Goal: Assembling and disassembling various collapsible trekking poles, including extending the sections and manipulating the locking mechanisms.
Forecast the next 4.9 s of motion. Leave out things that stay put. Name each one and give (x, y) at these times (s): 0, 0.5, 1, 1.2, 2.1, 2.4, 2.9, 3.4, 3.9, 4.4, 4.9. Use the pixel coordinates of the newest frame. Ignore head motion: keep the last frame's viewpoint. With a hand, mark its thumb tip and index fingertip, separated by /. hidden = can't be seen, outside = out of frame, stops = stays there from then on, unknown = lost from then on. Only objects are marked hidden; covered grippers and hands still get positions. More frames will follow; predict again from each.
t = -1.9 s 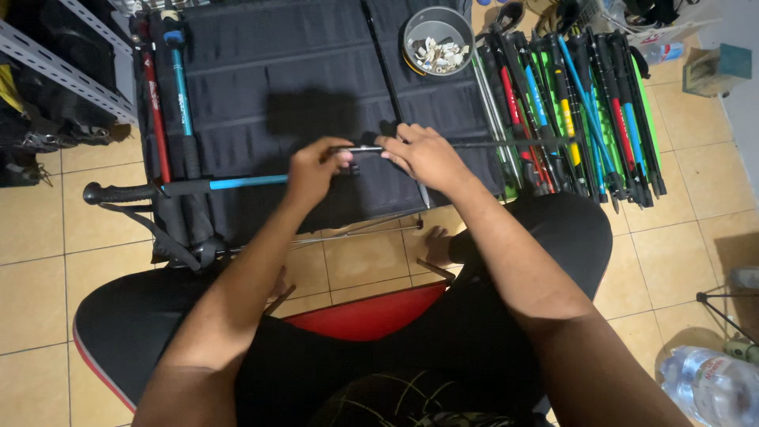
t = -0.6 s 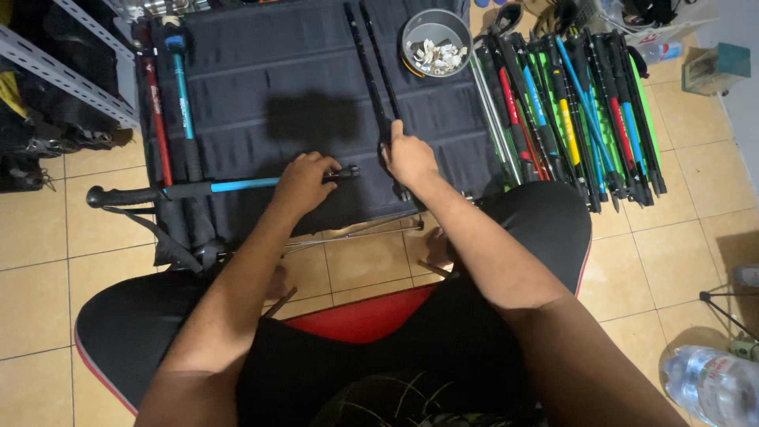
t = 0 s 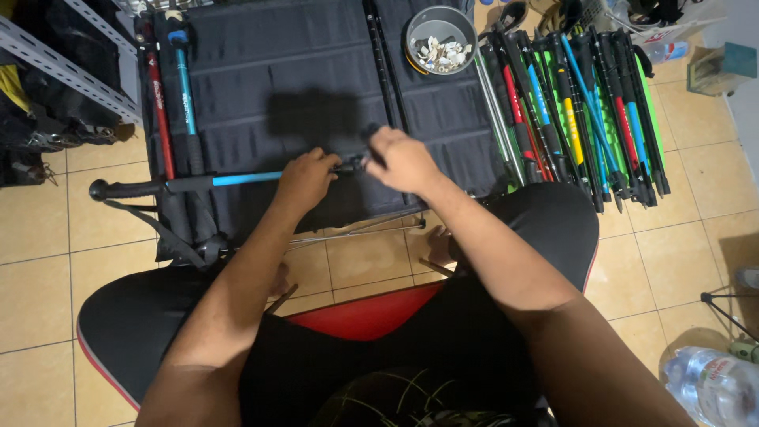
blue trekking pole handle section: (230, 180) (225, 148) (247, 86) (310, 53) (368, 64) (369, 68) (368, 74) (371, 74) (372, 74) (408, 51) (584, 42)
black middle pole section: (383, 88) (383, 88) (383, 88) (383, 88) (383, 88) (383, 88) (388, 93) (389, 91) (385, 83) (417, 49) (598, 49)
thin black lower pole section: (396, 100) (396, 100) (396, 100) (396, 100) (396, 100) (396, 100) (398, 100) (398, 98) (393, 87) (423, 53) (603, 55)
left hand: (332, 178)/(337, 165) (347, 167)/(349, 160) (350, 160)/(357, 136) (331, 164)/(323, 130) (328, 181)/(317, 149) (330, 183)/(318, 149) (328, 182)/(317, 150) (329, 180)/(317, 149) (345, 187)/(321, 150) stops
right hand: (367, 164)/(374, 147) (366, 169)/(369, 158) (359, 168)/(365, 165) (374, 150)/(379, 152) (383, 161)/(395, 162) (384, 165)/(399, 175) (387, 171)/(405, 169) (381, 150)/(420, 119) (378, 130)/(406, 103) (429, 111)/(441, 101) (583, 105)/(595, 96)

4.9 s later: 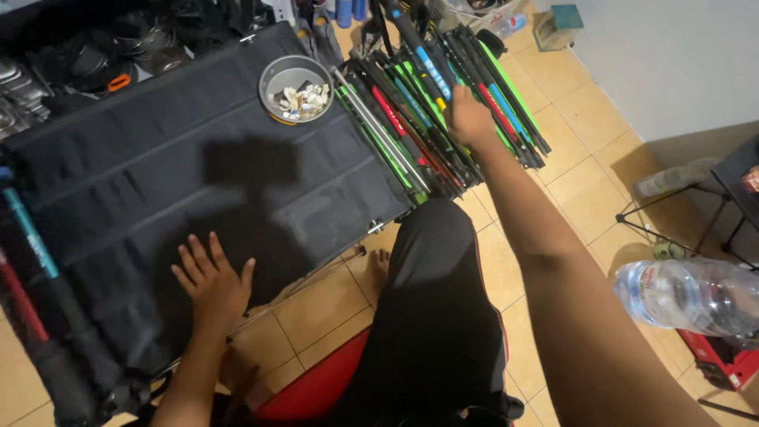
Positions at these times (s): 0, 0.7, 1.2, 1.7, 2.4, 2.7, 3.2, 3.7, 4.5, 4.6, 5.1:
blue trekking pole handle section: (423, 57) (442, 78) (411, 76) (395, 86) (481, 77) (462, 88) (457, 91) stops
black middle pole section: (438, 59) (452, 80) (421, 78) (405, 86) (491, 81) (472, 91) (468, 95) hidden hidden hidden hidden
thin black lower pole section: (445, 62) (457, 82) (426, 80) (410, 88) (496, 84) (477, 93) (476, 99) (477, 102) (477, 102) (477, 102) (478, 109)
right hand: (448, 109)/(455, 98) (458, 122)/(467, 114) (428, 126)/(435, 118) (418, 138)/(424, 116) (499, 116)/(504, 106) (487, 122)/(491, 107) (476, 127)/(489, 116) (475, 130)/(492, 125) (471, 123)/(486, 112) (474, 113)/(488, 109) (487, 123)/(481, 116)

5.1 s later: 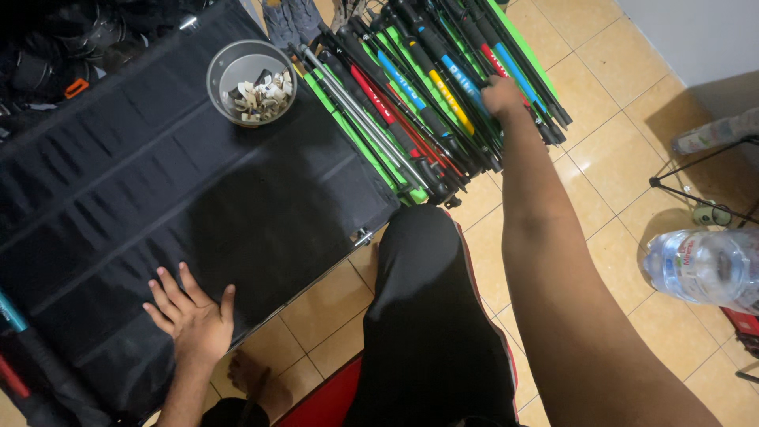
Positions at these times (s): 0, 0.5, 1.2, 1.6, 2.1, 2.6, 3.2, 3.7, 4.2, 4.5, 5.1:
teal trekking pole: (19, 323) (19, 323) (19, 323) (19, 323) (19, 323) (19, 323) (50, 260) outside (140, 365) (127, 340) (138, 343)
left hand: (233, 289)/(179, 267) (233, 289)/(180, 266) (233, 287)/(179, 265) (233, 286)/(180, 264) (232, 286)/(181, 265) (233, 278)/(184, 258) (144, 282)/(94, 278) (95, 336)/(50, 310) (122, 380)/(121, 352) (104, 366)/(98, 347) (169, 325)/(151, 303)
right hand: (492, 93)/(486, 84) (483, 87)/(482, 86) (492, 79)/(485, 66) (488, 84)/(488, 64) (485, 85)/(491, 60) (391, 88)/(408, 62) (267, 237)/(256, 209) (261, 244)/(250, 216) (280, 170)/(274, 171) (277, 192)/(281, 204) (263, 215)/(280, 223)

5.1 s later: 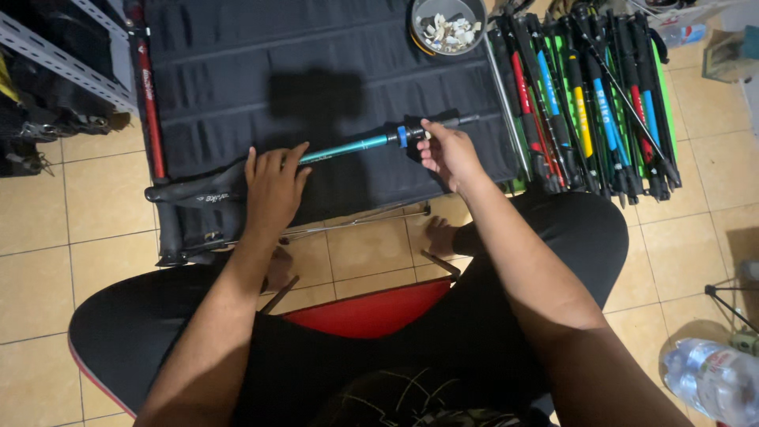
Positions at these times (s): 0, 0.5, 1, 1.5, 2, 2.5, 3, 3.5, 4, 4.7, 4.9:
teal trekking pole: (318, 155) (331, 160) (333, 156) (336, 158) (342, 156) (340, 155) (344, 150) (361, 148) (367, 149) (359, 157) (357, 156)
left hand: (307, 169)/(305, 145) (308, 168)/(301, 153) (293, 168)/(294, 153) (378, 166)/(375, 130) (429, 146)/(431, 123) (433, 137)/(430, 122) (437, 134)/(438, 112) (440, 130)/(444, 105) (449, 123)/(452, 105) (434, 138)/(445, 116) (436, 136)/(447, 116)
right hand: (421, 119)/(424, 135) (441, 113)/(437, 131) (443, 116)/(440, 132) (443, 120)/(435, 136) (443, 123)/(437, 139) (446, 122)/(441, 134) (449, 133)/(444, 132) (477, 103)/(459, 117) (478, 110)/(466, 120) (478, 135)/(472, 131) (480, 137)/(475, 145)

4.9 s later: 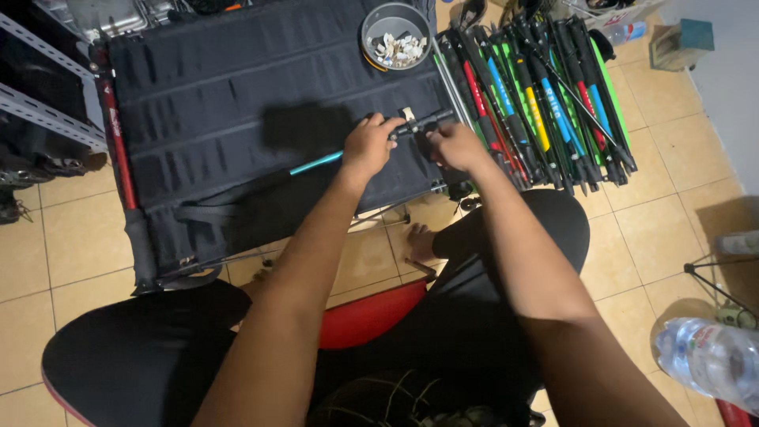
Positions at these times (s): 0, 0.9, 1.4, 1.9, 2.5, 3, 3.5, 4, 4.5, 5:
right hand: (434, 138)/(431, 146) (415, 135)/(419, 132) (416, 129)/(415, 136) (416, 134)/(419, 133) stops

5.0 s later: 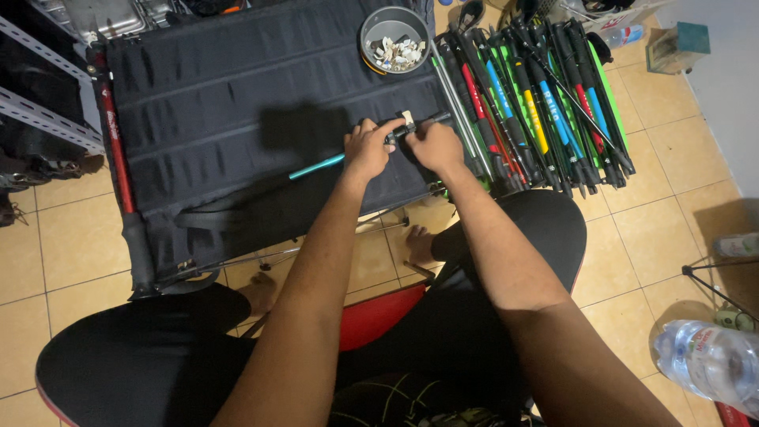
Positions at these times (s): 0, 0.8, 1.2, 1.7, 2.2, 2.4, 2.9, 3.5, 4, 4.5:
right hand: (411, 136)/(419, 140) (412, 135)/(418, 136) (414, 137)/(419, 137) (409, 140)/(419, 137) (411, 136)/(419, 137) (414, 139)/(420, 136) (412, 139)/(425, 123) stops

